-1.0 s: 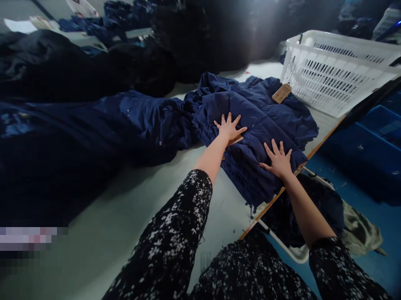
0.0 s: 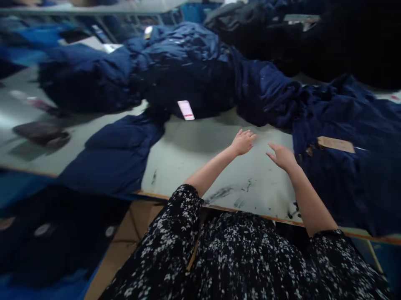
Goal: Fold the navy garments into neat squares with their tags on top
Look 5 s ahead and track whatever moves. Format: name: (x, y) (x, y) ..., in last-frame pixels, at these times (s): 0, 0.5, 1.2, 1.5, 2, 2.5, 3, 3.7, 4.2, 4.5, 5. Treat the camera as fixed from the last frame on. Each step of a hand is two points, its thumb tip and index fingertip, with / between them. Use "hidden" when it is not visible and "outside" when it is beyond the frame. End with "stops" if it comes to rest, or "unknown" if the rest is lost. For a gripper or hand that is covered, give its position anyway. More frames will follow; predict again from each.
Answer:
navy hooded jacket: (116, 152) (116, 152) (107, 154) (106, 145) (140, 151) (151, 153) (205, 169) (228, 168) (234, 170) stops
crumpled navy jacket: hidden hidden hidden hidden (118, 159) (118, 159) (118, 159) (118, 159) (118, 159) (115, 156) (118, 149)
left hand: (252, 145)/(257, 137) (178, 165)/(181, 160) (145, 150)/(147, 147) (107, 127)/(118, 130) (162, 149)/(170, 145) (172, 167)/(168, 154) (179, 166)/(176, 155) (208, 161)/(210, 154) (166, 145)/(161, 138) (141, 138)/(145, 137) (140, 137)/(144, 136)
right hand: (267, 153)/(266, 143) (200, 163)/(198, 158) (194, 158)/(192, 156) (194, 158)/(190, 155) (207, 143)/(211, 143) (193, 162)/(189, 158) (240, 172)/(238, 166) (250, 163)/(253, 155) (220, 168)/(219, 162) (222, 168)/(221, 164) (222, 168)/(222, 164)

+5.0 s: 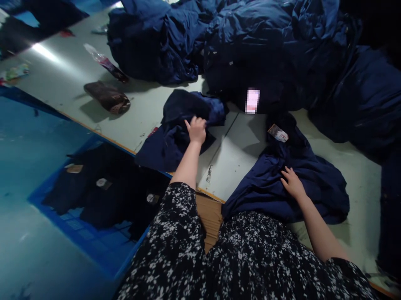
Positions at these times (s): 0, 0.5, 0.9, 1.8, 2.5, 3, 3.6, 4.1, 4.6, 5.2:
navy hooded jacket: (289, 182) (288, 178) (284, 174) (294, 177) (287, 178) (285, 177) (284, 179) (280, 183) (303, 141) (298, 149)
left hand: (205, 123)/(207, 121) (259, 165)/(259, 154) (282, 189)/(281, 173) (278, 173)/(271, 162) (250, 171)/(253, 160) (248, 172)/(249, 159) (276, 154)/(275, 144) (272, 162)/(273, 150) (313, 102)/(311, 103) (273, 165)/(278, 168)
right hand: (281, 179)/(279, 172) (285, 178)/(281, 170) (317, 194)/(324, 185) (296, 174)/(284, 174) (353, 190)/(344, 178) (335, 179)/(337, 180) (320, 174)/(315, 166) (312, 170)/(305, 159) (385, 129)/(374, 121) (326, 181)/(315, 174)

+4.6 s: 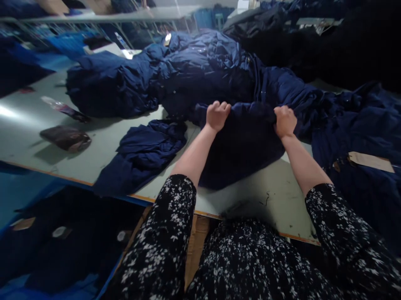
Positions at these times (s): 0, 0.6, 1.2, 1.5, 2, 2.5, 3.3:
navy hooded jacket: (243, 140) (248, 148) (247, 152) (249, 154) (245, 163) (243, 167) (245, 168)
left hand: (227, 109)/(229, 111) (224, 165)/(230, 167) (198, 170)/(199, 170) (230, 180)/(236, 171) (231, 167)/(230, 160) (222, 165)/(222, 162) (209, 138)/(210, 139)
right hand: (279, 118)/(274, 114) (269, 168)/(262, 164) unknown

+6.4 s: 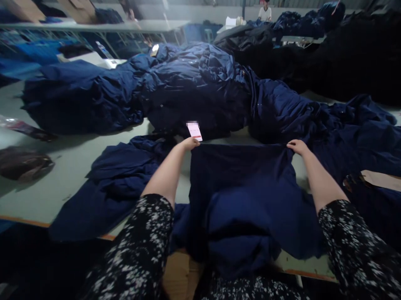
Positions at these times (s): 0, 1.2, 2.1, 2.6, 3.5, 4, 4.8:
navy hooded jacket: (244, 200) (245, 187) (249, 185) (251, 190) (246, 193) (248, 193) (249, 194)
left hand: (204, 145)/(201, 145) (229, 170)/(229, 162) (242, 200)/(240, 186) (219, 211)/(222, 203) (217, 224)/(222, 207) (213, 211)/(221, 206) (167, 172)/(163, 173)
right hand: (283, 145)/(286, 145) (269, 175)/(268, 166) (256, 198)/(254, 186) (255, 210)/(251, 197) (260, 218)/(261, 205) (248, 215)/(246, 204) (245, 221)/(241, 209)

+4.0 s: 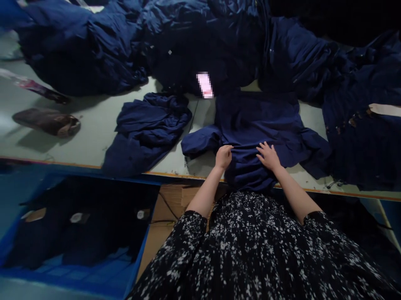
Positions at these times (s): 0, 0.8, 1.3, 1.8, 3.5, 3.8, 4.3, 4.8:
left hand: (229, 152)/(235, 149) (185, 118)/(181, 121) (215, 145)/(211, 145) (212, 150)/(211, 153) (217, 146)/(214, 136) (206, 148)/(211, 145) (208, 152)/(206, 154) (221, 124)/(220, 125)
right hand: (258, 155)/(255, 148) (255, 161)/(251, 153) (235, 145)/(229, 140) (227, 139)/(224, 131) (278, 131)/(278, 135) (285, 114)/(284, 119) (287, 134)/(289, 138) (294, 129)/(293, 136)

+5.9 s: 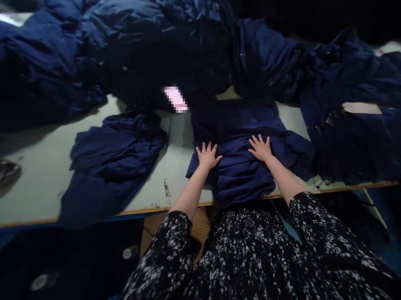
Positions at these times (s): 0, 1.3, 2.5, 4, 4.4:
navy hooded jacket: (239, 150) (244, 149) (243, 149) (240, 142) (246, 148)
left hand: (221, 155)/(217, 144) (284, 175)/(287, 167) (219, 140)/(213, 138) unknown
right hand: (249, 150)/(248, 141) (305, 107)/(303, 100) (300, 157)/(296, 151) (297, 161)/(299, 156) (306, 157)/(298, 153)

